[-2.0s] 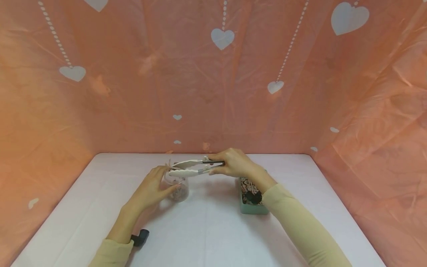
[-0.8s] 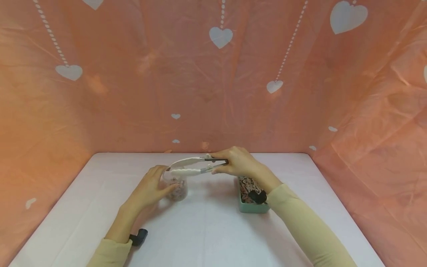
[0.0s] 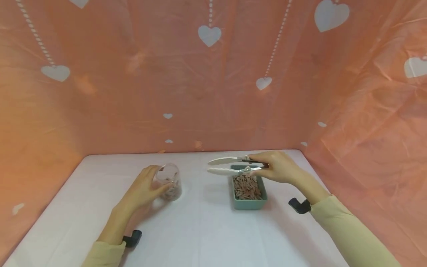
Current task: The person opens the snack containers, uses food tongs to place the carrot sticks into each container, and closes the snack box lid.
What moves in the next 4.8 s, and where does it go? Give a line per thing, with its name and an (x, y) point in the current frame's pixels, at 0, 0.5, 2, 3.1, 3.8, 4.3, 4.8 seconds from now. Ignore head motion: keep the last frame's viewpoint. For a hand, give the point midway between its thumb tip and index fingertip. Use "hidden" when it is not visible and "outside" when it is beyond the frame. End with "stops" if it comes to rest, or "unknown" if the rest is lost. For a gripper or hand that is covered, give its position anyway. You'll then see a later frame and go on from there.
metal food tongs with white tips: (242, 165) (268, 171) (264, 175) (265, 174) (268, 173) (268, 169) (266, 167)
bunch of thin brown snack sticks: hidden hidden hidden (246, 177) (245, 174) (245, 168) (243, 166)
right hand: (247, 167) (272, 172) (266, 174) (270, 175) (273, 174) (275, 170) (273, 169)

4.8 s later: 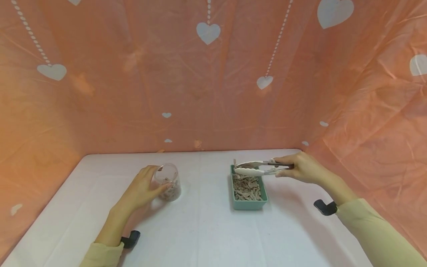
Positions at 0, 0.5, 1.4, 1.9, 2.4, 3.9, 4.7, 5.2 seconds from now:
metal food tongs with white tips: (266, 168) (257, 162) (218, 156) (195, 159) (189, 164) (189, 164) (240, 161) (261, 171)
bunch of thin brown snack sticks: (242, 166) (232, 161) (192, 156) (170, 159) (165, 165) hidden hidden hidden
right hand: (273, 169) (263, 163) (225, 157) (202, 159) (194, 164) (195, 165) (246, 163) (267, 172)

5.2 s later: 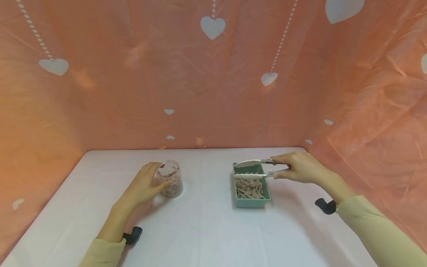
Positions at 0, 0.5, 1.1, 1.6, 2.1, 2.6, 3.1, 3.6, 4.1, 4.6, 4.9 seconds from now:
metal food tongs with white tips: (264, 168) (267, 172) (262, 172) (262, 172) (263, 174) (266, 173) (272, 168) (274, 161) (259, 152) (226, 149) (209, 153)
bunch of thin brown snack sticks: hidden hidden hidden (244, 176) (244, 176) (245, 175) (247, 167) (247, 159) (229, 150) (196, 149) (179, 155)
right hand: (270, 170) (271, 172) (267, 171) (267, 171) (268, 174) (271, 174) (279, 168) (282, 163) (266, 154) (233, 150) (215, 153)

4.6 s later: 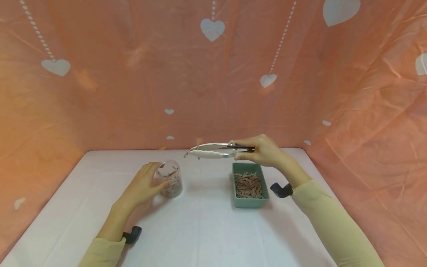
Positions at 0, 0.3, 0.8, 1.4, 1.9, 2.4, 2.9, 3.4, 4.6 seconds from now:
metal food tongs with white tips: (225, 150) (207, 154) (195, 159) (193, 162) (201, 161) (238, 161) (266, 173) (268, 178) (262, 179)
bunch of thin brown snack sticks: (195, 150) (177, 155) (167, 163) hidden hidden hidden hidden hidden hidden
right hand: (232, 152) (214, 154) (201, 159) (199, 161) (209, 162) (246, 163) (271, 173) (272, 178) (266, 178)

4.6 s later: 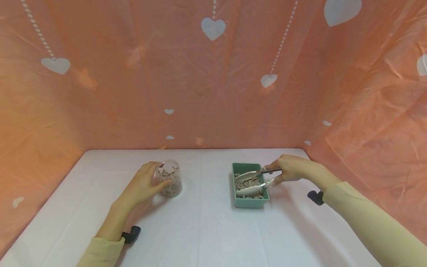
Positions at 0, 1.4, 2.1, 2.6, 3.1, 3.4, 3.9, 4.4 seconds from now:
metal food tongs with white tips: (262, 179) (266, 178) (268, 178) (272, 170) (274, 168) (273, 165) (261, 158) (238, 154)
bunch of thin brown snack sticks: hidden (244, 185) (243, 182) (244, 173) (244, 170) (243, 166) (231, 159) (208, 156)
right hand: (265, 178) (269, 178) (275, 179) (280, 172) (281, 170) (280, 168) (269, 160) (246, 157)

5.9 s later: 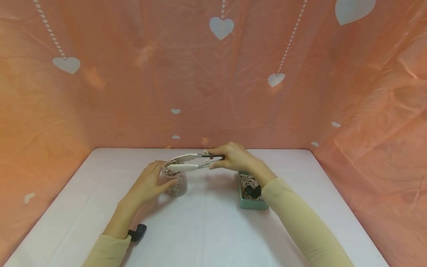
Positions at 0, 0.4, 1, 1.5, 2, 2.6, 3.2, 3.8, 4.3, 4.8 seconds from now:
metal food tongs with white tips: (199, 161) (199, 160) (200, 161) (221, 157) (258, 161) (286, 167) (301, 173) (300, 181) (301, 187) (301, 188)
right hand: (205, 160) (206, 160) (207, 160) (228, 159) (264, 163) (291, 171) (305, 177) (304, 187) (301, 197) (305, 186)

